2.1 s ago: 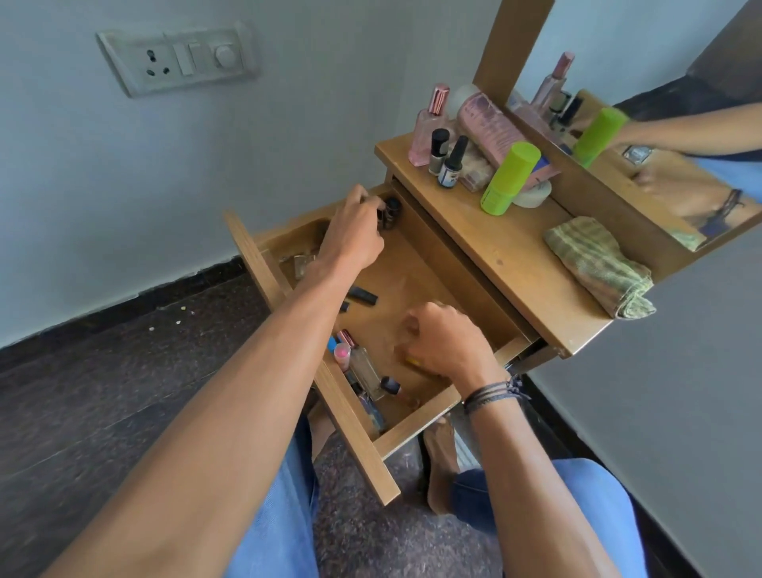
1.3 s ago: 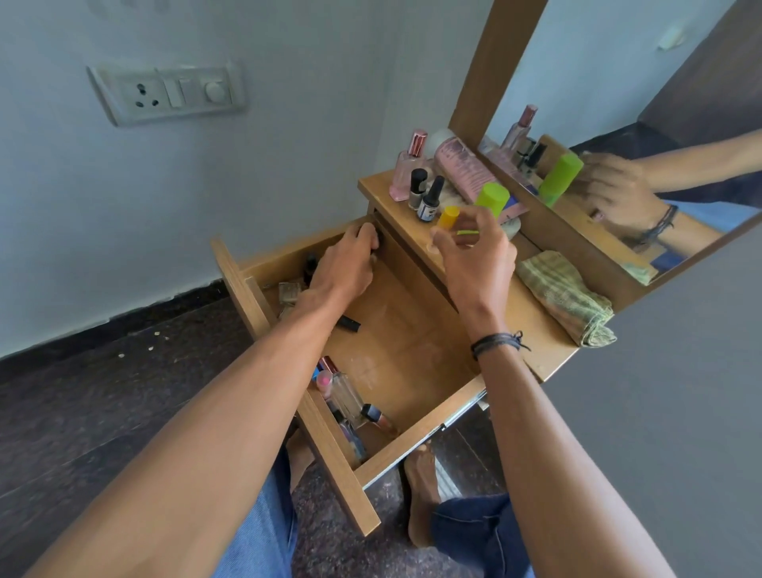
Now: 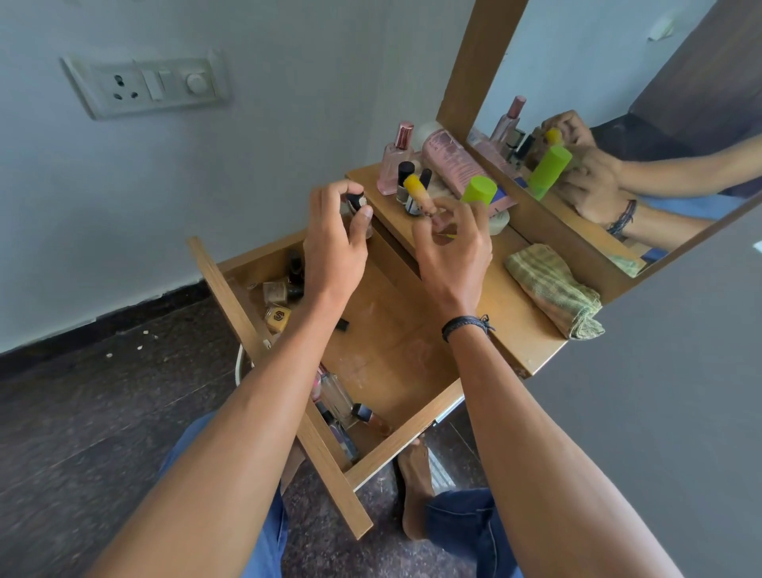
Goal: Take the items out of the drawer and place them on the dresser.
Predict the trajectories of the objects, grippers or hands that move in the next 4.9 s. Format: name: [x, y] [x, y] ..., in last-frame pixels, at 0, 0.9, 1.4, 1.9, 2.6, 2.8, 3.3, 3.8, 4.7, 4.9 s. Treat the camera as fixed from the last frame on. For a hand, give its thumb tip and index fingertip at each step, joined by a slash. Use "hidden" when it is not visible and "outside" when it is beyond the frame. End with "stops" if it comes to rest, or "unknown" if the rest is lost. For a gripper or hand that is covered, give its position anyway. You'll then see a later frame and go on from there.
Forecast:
yellow lip balm tube: [420, 194] [438, 209] [445, 210] [433, 212] stops
glitter nail polish with black cap: [356, 211] [365, 216] [368, 214] [418, 236] [451, 228] stops
green nail polish with tall black cap: [338, 323] [338, 323] [338, 323] [338, 323] hidden hidden hidden [346, 323] [331, 297] [334, 295]
slim clear perfume bottle with pink cap: [335, 397] [335, 397] [335, 397] [335, 397] [335, 397] [335, 397] [335, 397] [335, 397] [319, 369] [321, 373]
peach nail polish with short black cap: [370, 418] [370, 418] [370, 418] [370, 418] [370, 418] [370, 418] [370, 418] [370, 418] [340, 367] [341, 369]
left hand: [366, 207]/[354, 191] [374, 218]/[368, 200] [376, 219]/[368, 199] [421, 245]/[423, 214] [357, 257]/[365, 239] [356, 289]/[360, 270] [358, 336]/[352, 304] [325, 318]/[343, 310] [324, 274]/[328, 261] [337, 274]/[327, 256]
right hand: [428, 222]/[432, 210] [425, 211]/[434, 220] [422, 220]/[437, 210] [412, 264]/[423, 238] [439, 238]/[451, 233] [442, 244]/[462, 237] [422, 332]/[419, 323] [409, 343]/[407, 338] [332, 372]/[340, 361] [325, 381]/[335, 363]

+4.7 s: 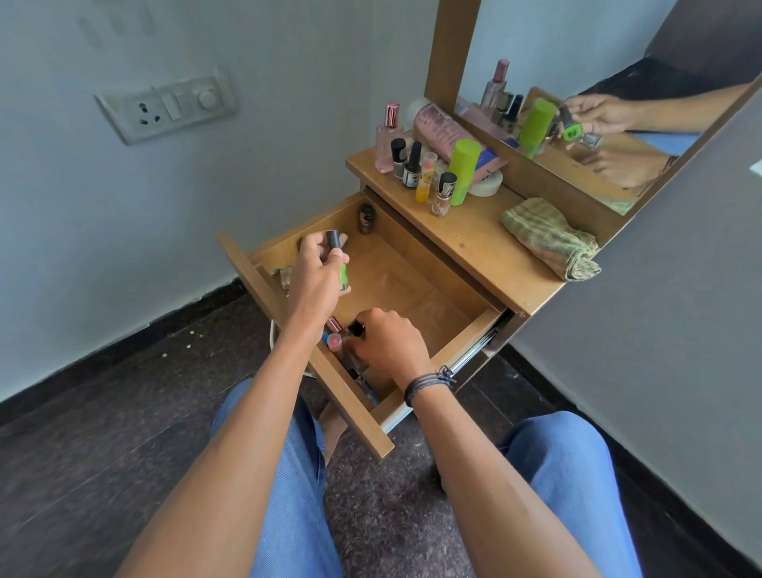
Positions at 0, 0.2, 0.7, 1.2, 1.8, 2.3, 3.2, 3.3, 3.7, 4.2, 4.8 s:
green nail polish with tall black cap: [339, 262] [342, 261] [343, 257] [331, 247] [442, 199] [453, 204] [455, 194] stops
slim clear perfume bottle with pink cap: [342, 336] [343, 339] [349, 339] [377, 303] [477, 207] [479, 200] [480, 185] stops
peach nail polish with short black cap: [358, 330] [359, 332] [365, 327] [397, 302] [496, 216] [496, 217] [490, 207] [489, 206] [493, 212] [476, 216] [468, 214]
left hand: [334, 248]/[336, 237] [345, 247]/[335, 233] [350, 249]/[346, 245] [337, 238]/[338, 234] [448, 205]/[443, 197] [458, 212]/[448, 194] [443, 216]/[443, 206] [441, 215]/[440, 207] [444, 221]/[443, 212] [406, 244]/[408, 228] [375, 282]/[375, 268]
right hand: [353, 336]/[359, 328] [347, 344]/[355, 329] [349, 344]/[355, 325] [382, 316]/[386, 294] [466, 222]/[485, 199] [471, 221]/[487, 201] [478, 213]/[488, 209] [478, 211]/[487, 212] [478, 218]/[488, 220] [473, 235]/[492, 206] [468, 235]/[475, 228]

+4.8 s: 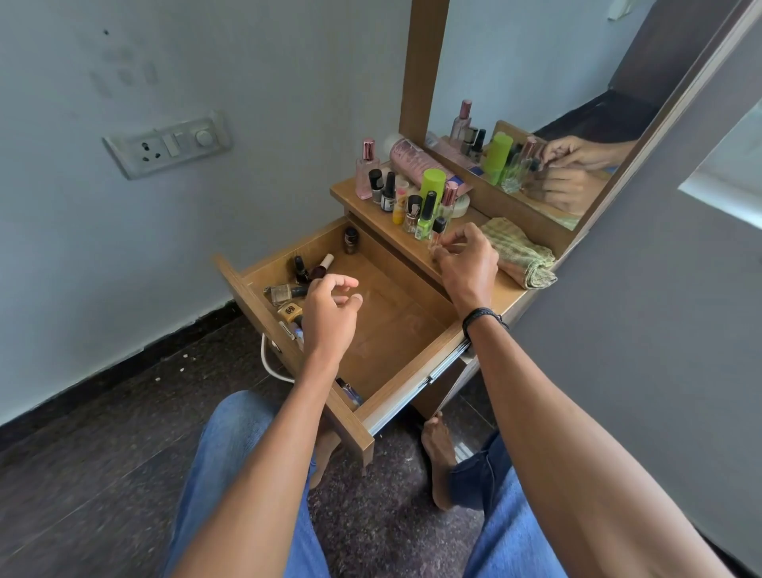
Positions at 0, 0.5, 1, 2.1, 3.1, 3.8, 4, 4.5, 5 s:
pink lip balm tube with coral cap: hidden hidden hidden [325, 352] [340, 374] [342, 367] [349, 356] [352, 346] [358, 339]
slim blue spray vial with black collar: [350, 393] [350, 393] [350, 393] [350, 393] hidden [345, 384] [348, 380] [351, 368] [351, 356]
left hand: [356, 295]/[356, 282] [355, 294]/[356, 283] [356, 296]/[356, 286] [315, 308]/[313, 285] [311, 309]/[315, 288] [324, 345]/[311, 321] [306, 340]/[310, 327] [299, 339]/[314, 324] [302, 335]/[302, 323]
right hand: [439, 251]/[443, 244] [438, 252]/[447, 244] [446, 255]/[449, 248] [331, 361]/[321, 359] [347, 383]/[354, 381] [345, 387]/[349, 382] [343, 377]/[351, 369] [345, 365]/[357, 356] [348, 355]/[359, 350]

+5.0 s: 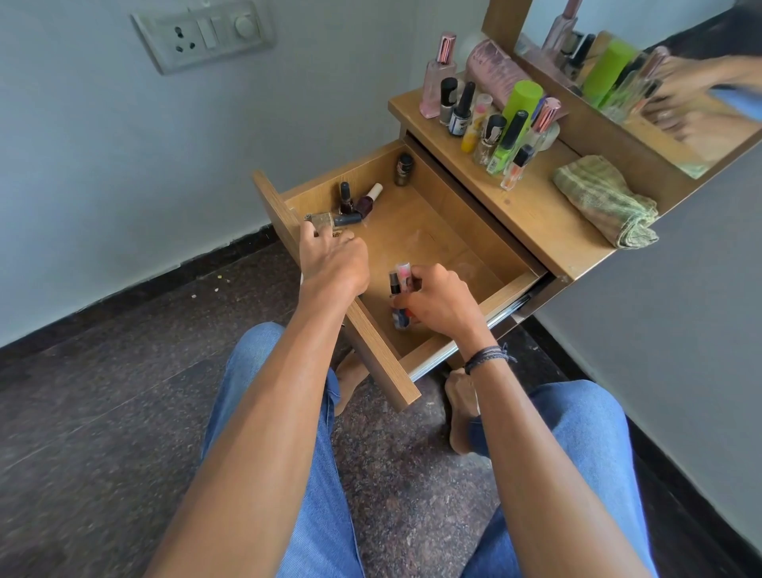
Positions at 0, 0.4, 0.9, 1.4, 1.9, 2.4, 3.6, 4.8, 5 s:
pink lip balm tube with coral cap: [406, 282] [406, 282] [412, 272] [445, 252] [443, 253] [486, 231] [559, 163] [562, 166] [555, 167]
slim blue spray vial with black collar: [398, 300] [398, 299] [400, 288] [423, 260] [425, 259] [460, 231] [556, 160] [561, 150] [561, 150]
square golden-yellow nail polish with black cap: hidden hidden hidden [382, 257] [382, 270] [396, 241] [508, 173] [522, 177] [524, 175]
left hand: [345, 271]/[345, 257] [346, 264]/[349, 263] [357, 240]/[374, 235] [384, 251]/[398, 239] [376, 263]/[391, 251] [399, 244]/[401, 231] [509, 168]/[506, 145] [507, 198]/[504, 180] [509, 193]/[505, 178]
right hand: [394, 299]/[405, 294] [396, 296]/[406, 290] [395, 285]/[405, 282] [421, 256]/[432, 253] [423, 259]/[430, 255] [461, 239]/[462, 234] [526, 180]/[541, 178] [547, 193]/[556, 178] [535, 194]/[551, 169]

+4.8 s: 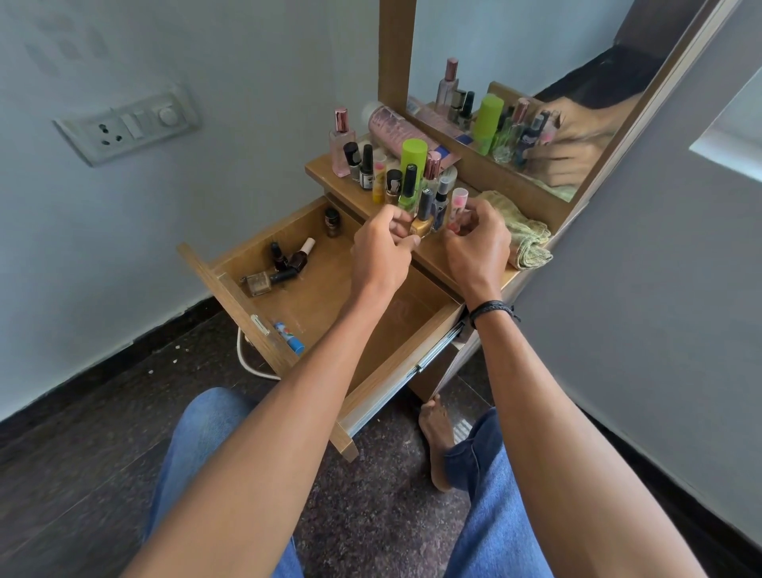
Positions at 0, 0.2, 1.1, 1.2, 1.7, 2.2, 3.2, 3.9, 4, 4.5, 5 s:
pink lip balm tube with coral cap: [457, 206] [451, 208] [440, 216] [440, 216] [440, 216] [440, 216] [440, 216] [440, 216] [440, 216] [440, 216] hidden
pink and blue lip balm tube with blue cap: [289, 338] [289, 338] [289, 338] [289, 338] hidden hidden [343, 303] [471, 256] [476, 250] [441, 229] [442, 221]
left hand: [415, 239]/[409, 225] [417, 235]/[410, 222] [295, 318]/[282, 283] [293, 324]/[281, 293] [271, 339]/[278, 348] [285, 335]/[282, 336] [358, 334]/[332, 264] [342, 318]/[321, 274] [342, 318]/[321, 275] [341, 318]/[323, 277] [303, 280]/[290, 250]
right hand: [451, 230]/[456, 216] [441, 232]/[450, 209] [441, 233]/[474, 183] [438, 246]/[467, 197] [345, 329]/[341, 314] [348, 329]/[342, 321] [352, 307]/[352, 302] [465, 267]/[484, 246] [466, 257]/[485, 229] [433, 238]/[445, 226] [438, 240]/[446, 230]

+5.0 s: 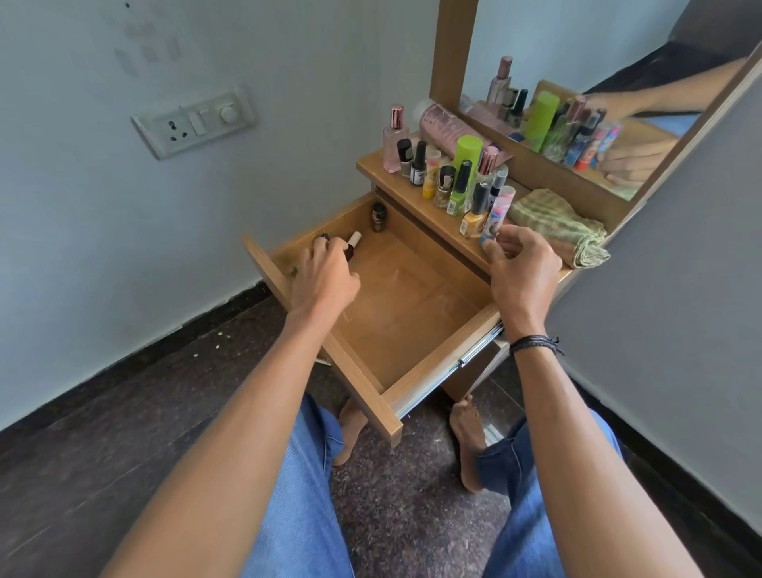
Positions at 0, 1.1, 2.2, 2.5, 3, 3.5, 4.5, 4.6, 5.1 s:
dark maroon nail polish with white cap: [350, 248] [354, 250] [436, 281] [439, 287] [520, 238] [516, 224] stops
dark red nail polish with black cap: hidden hidden [404, 289] [421, 296] [420, 291] [426, 275] [515, 244] [515, 248] [513, 242]
left hand: [353, 271]/[341, 242] [356, 258]/[342, 247] [443, 273]/[435, 279] [421, 266]/[435, 283] [421, 284]/[412, 264] [423, 261]/[411, 251] [391, 257]/[388, 246] [373, 259]/[371, 249] [374, 241]/[365, 208]
right hand: [490, 236]/[498, 227] [489, 242]/[507, 234] [439, 289]/[437, 274] [435, 302]/[436, 283] [510, 253]/[523, 231] [522, 251]/[529, 236] [509, 256]/[519, 244] [507, 258]/[518, 248] [500, 256]/[524, 243]

